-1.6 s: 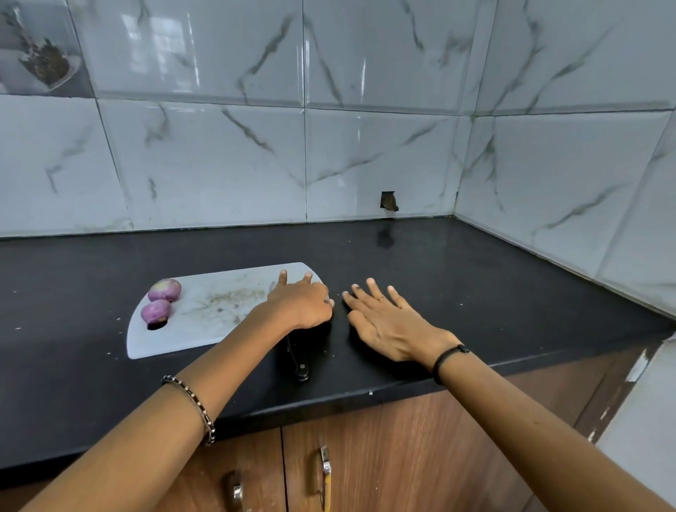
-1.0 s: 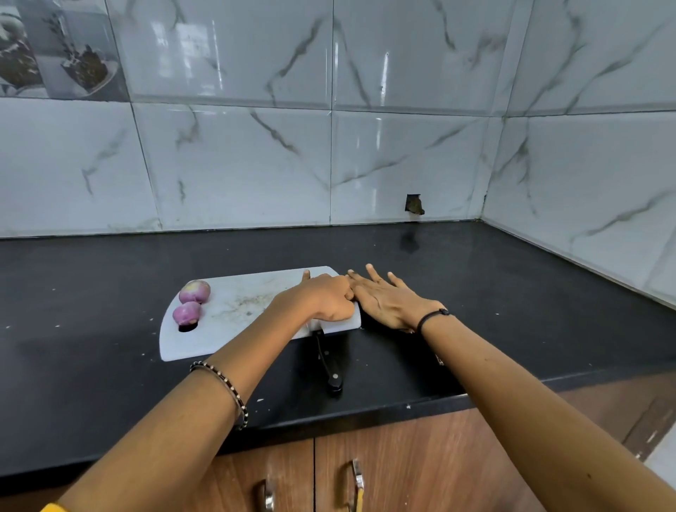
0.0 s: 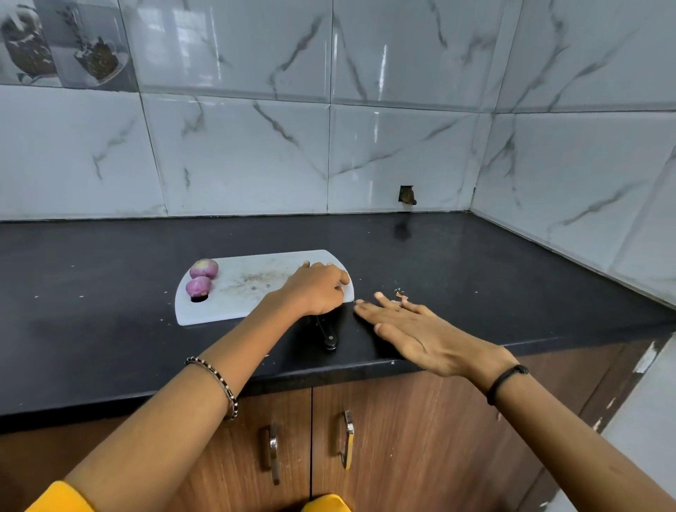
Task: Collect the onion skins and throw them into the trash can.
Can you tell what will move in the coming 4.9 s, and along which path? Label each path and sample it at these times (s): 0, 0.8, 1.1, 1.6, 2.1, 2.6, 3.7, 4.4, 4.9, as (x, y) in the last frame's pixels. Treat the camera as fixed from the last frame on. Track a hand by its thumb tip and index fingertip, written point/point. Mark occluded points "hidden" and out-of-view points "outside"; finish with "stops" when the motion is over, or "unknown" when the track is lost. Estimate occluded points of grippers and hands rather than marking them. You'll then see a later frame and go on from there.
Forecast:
left hand: (332, 284)/(348, 276) (324, 286)/(349, 276) (344, 286)/(348, 287) (332, 283)/(348, 284) (369, 279)/(357, 263) (381, 283)/(371, 266) (377, 296)/(376, 277) (386, 302)/(398, 288) (389, 290)/(372, 317)
right hand: (381, 324)/(358, 305) (373, 312)/(362, 290) (355, 300)/(354, 280) (357, 280)/(369, 268) (400, 275)/(404, 261) (453, 289)/(461, 275) (435, 310)/(426, 312) (406, 302)/(402, 280) (402, 310)/(405, 289)

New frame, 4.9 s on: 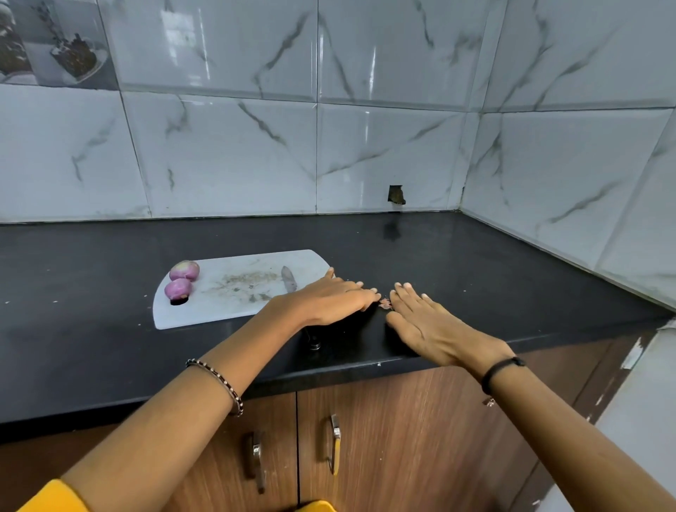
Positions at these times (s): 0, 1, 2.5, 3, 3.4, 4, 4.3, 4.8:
bunch of onion skins: (386, 304) (374, 290) outside outside hidden hidden hidden hidden
left hand: (376, 291)/(359, 318) (360, 291)/(372, 277) outside outside outside/(516, 505) (468, 321)/(469, 319) (353, 293)/(360, 297) (325, 282)/(324, 280)
right hand: (390, 310)/(393, 289) (376, 292)/(388, 292) outside outside outside (475, 334)/(476, 342) (376, 338)/(357, 314) (342, 285)/(345, 269)

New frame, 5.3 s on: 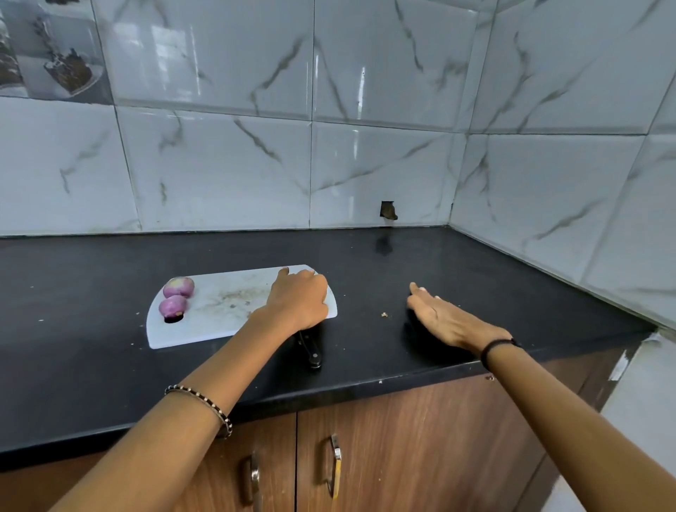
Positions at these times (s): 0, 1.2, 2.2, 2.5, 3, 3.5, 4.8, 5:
left hand: (309, 298)/(317, 294) (339, 309)/(362, 301) (421, 326)/(436, 324) (514, 419)/(526, 430) outside outside (450, 358)/(451, 351) (414, 343)/(413, 336)
right hand: (410, 298)/(410, 286) (377, 327)/(382, 314) (436, 310)/(455, 333) (534, 410)/(567, 461) outside outside (455, 365)/(457, 363) (420, 350)/(417, 354)

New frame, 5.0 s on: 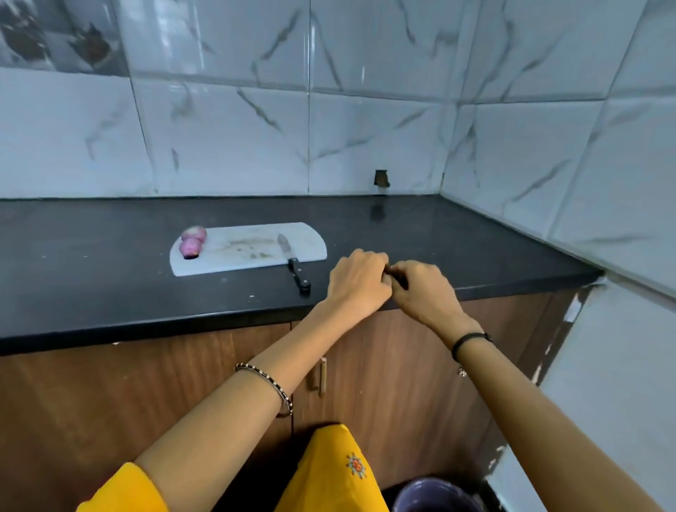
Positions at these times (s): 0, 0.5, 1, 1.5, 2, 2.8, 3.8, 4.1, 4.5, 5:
left hand: (384, 269)/(385, 266) (328, 248)/(332, 247) (323, 242)/(330, 246) (323, 245)/(334, 236) (425, 276)/(441, 269) (459, 463)/(467, 465) (464, 354)/(463, 348) (406, 274)/(407, 272) (310, 242)/(317, 244) (274, 235)/(281, 239)
right hand: (390, 278)/(389, 283) (342, 258)/(360, 248) (336, 248)/(339, 238) (343, 242)/(339, 246) (446, 297)/(445, 282) (480, 477)/(478, 475) (475, 367)/(477, 376) (415, 286)/(417, 296) (323, 251)/(323, 260) (274, 258)/(283, 256)

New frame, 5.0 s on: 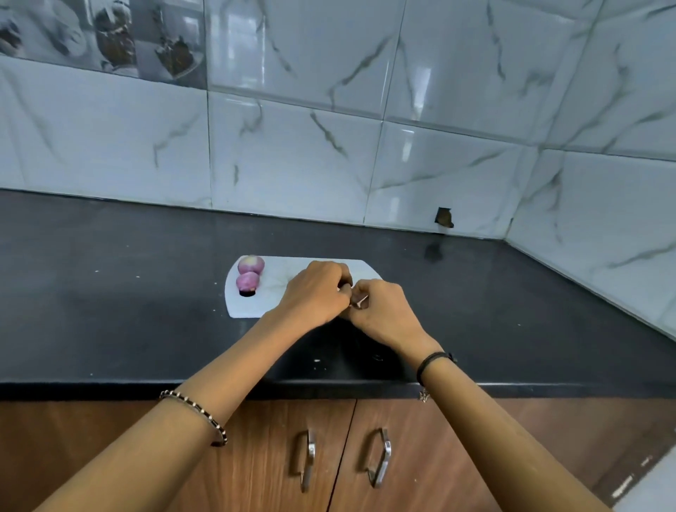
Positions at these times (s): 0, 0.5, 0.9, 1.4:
left hand: (344, 284)/(350, 288) (341, 260)/(344, 266) (326, 258)/(329, 266) (289, 240)/(295, 247)
right hand: (340, 309)/(350, 308) (336, 306)/(348, 295) (342, 300)/(350, 289) (354, 306)/(361, 298)

